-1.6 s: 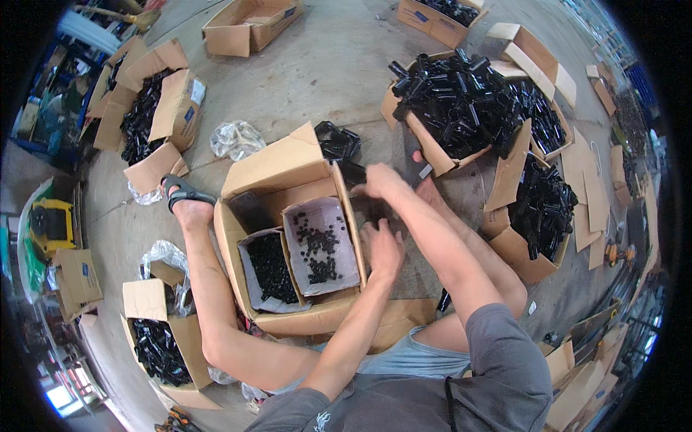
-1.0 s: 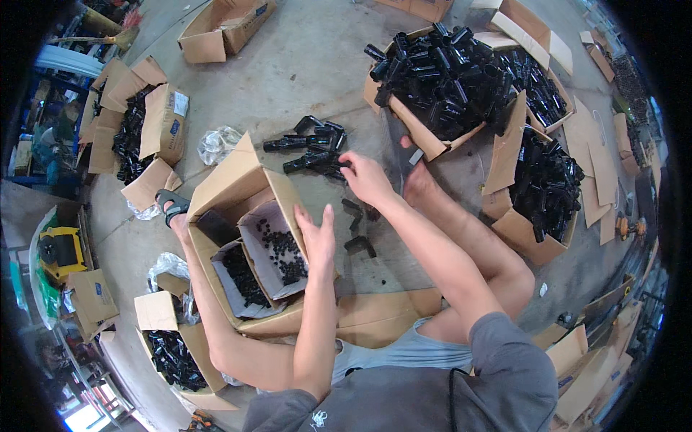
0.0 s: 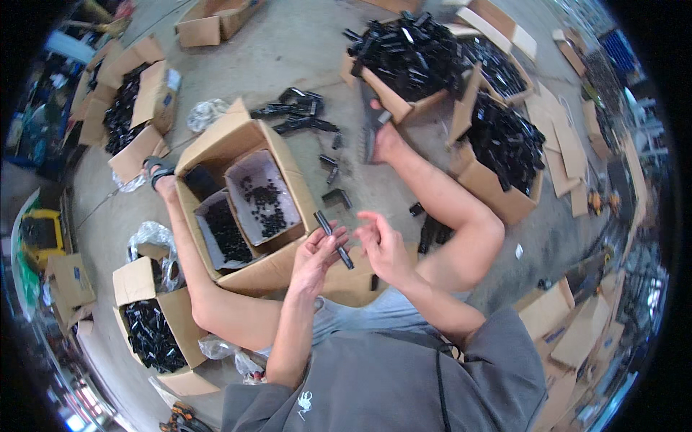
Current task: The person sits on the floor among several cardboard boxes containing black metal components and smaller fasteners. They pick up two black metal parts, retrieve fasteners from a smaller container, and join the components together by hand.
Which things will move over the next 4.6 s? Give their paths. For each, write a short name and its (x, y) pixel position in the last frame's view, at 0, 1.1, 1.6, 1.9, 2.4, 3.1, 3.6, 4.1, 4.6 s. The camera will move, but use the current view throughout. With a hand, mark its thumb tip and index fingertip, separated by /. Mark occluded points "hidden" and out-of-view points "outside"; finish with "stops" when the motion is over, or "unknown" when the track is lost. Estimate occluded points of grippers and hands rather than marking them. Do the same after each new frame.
black metal joint half: (333, 240) (352, 261) (319, 254) (260, 248) (206, 250) (250, 265) (284, 269) (295, 263) (266, 252)
black metal joint half: (374, 282) (355, 259) (316, 254) (252, 251) (196, 254) (243, 267) (281, 271) (293, 265) (263, 254)
small black bolt: hidden hidden hidden hidden hidden (251, 250) (287, 254) (303, 245) hidden
left hand: (336, 238)/(338, 225) (357, 269)/(345, 254) (333, 273)/(296, 225) (274, 262)/(236, 222) (213, 258)/(184, 242) (267, 277)/(223, 237) (307, 287)/(260, 244) (314, 276)/(276, 230) (267, 252)/(271, 241)
right hand: (358, 231)/(359, 220) (352, 253)/(347, 238) (312, 239)/(309, 229) (250, 219)/(249, 217) (249, 240)/(247, 242) (255, 245)/(252, 239) (291, 253)/(288, 249) (304, 252)/(300, 242) (267, 224)/(265, 213)

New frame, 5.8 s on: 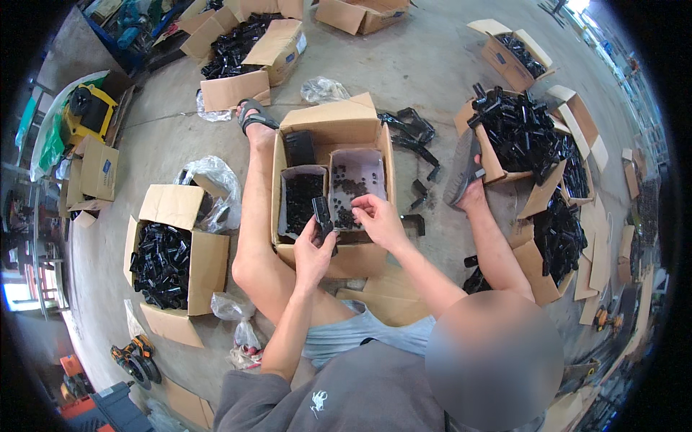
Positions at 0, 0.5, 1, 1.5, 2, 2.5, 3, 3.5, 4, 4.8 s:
black metal joint half: (323, 222) (372, 242) (389, 242) (385, 242) (387, 244) (394, 244) stops
black metal joint half: (325, 222) (374, 243) (391, 243) (387, 243) (389, 245) (396, 244) stops
small black nut: (353, 207) (380, 238) hidden hidden hidden hidden hidden hidden hidden hidden
left hand: (335, 234)/(326, 215) (377, 257)/(367, 232) (395, 258)/(384, 232) (391, 259)/(382, 233) (395, 260)/(385, 234) (400, 261)/(391, 234) (400, 259)/(390, 232) (400, 260)/(390, 232) (397, 256)/(390, 234) (401, 261)/(391, 235)
right hand: (356, 213)/(355, 206) (384, 241)/(385, 236) (400, 236)/(402, 238) (399, 243)/(399, 239) (399, 241)/(400, 237) (408, 234)/(411, 245) (405, 235)/(409, 241) (404, 240)/(406, 237) stops

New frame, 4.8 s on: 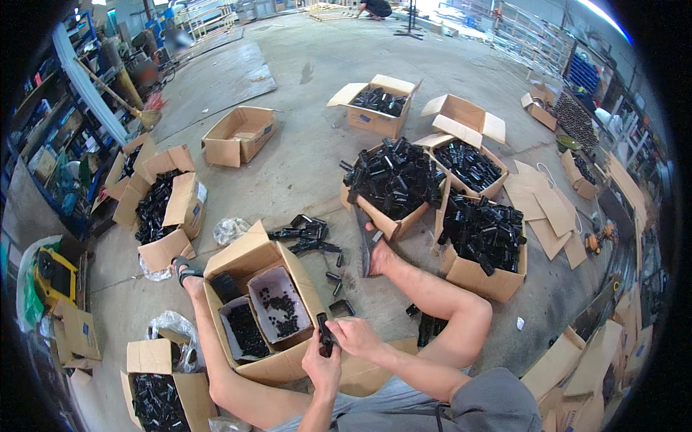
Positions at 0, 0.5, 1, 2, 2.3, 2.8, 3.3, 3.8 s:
black metal joint half: (323, 334) (324, 333) (334, 338) (223, 312) (207, 330) (213, 325) (245, 344) (296, 345)
black metal joint half: (325, 334) (327, 333) (336, 337) (224, 310) (209, 328) (214, 323) (246, 343) (297, 343)
small black bolt: hidden hidden hidden hidden hidden (252, 340) (261, 342) (293, 351)
left hand: (337, 344)/(318, 328) (337, 341)/(319, 327) (345, 345)/(327, 328) (242, 334)/(244, 327) (220, 336)/(222, 330) (228, 336)/(227, 324) (261, 364)/(265, 341) (292, 362)/(277, 343)
right hand: (330, 327)/(335, 327) (332, 327)/(338, 327) (337, 327)/(342, 327) (246, 306)/(249, 304) (263, 338)/(267, 339) (254, 334)/(256, 335) (270, 342)/(270, 339) (303, 354)/(300, 353)

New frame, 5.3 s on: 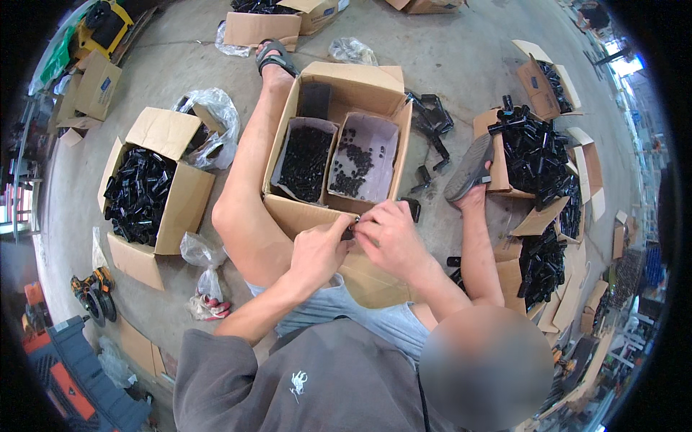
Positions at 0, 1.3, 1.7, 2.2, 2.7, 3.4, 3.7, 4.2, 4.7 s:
black metal joint half: (351, 228) (350, 194) (359, 214) (372, 205) (387, 213) (397, 224) (401, 225) (412, 234) (488, 248)
black metal joint half: (354, 227) (353, 193) (361, 215) (375, 205) (389, 214) (399, 225) (403, 227) (414, 235) (489, 250)
left hand: (348, 240)/(347, 220) (346, 220)/(338, 211) (358, 228)/(347, 215) (365, 232)/(356, 217) (377, 239)/(369, 223) (387, 244)/(380, 230) (389, 247)/(384, 234) (400, 254)/(392, 242) (415, 268)/(417, 248)
right hand: (364, 230)/(364, 224) (372, 211)/(369, 203) (372, 223)/(372, 215) (384, 226)/(384, 227) (391, 238)/(391, 241) (407, 250)/(409, 247) (412, 249)/(414, 248) (412, 247)/(412, 250) (504, 239)/(492, 236)

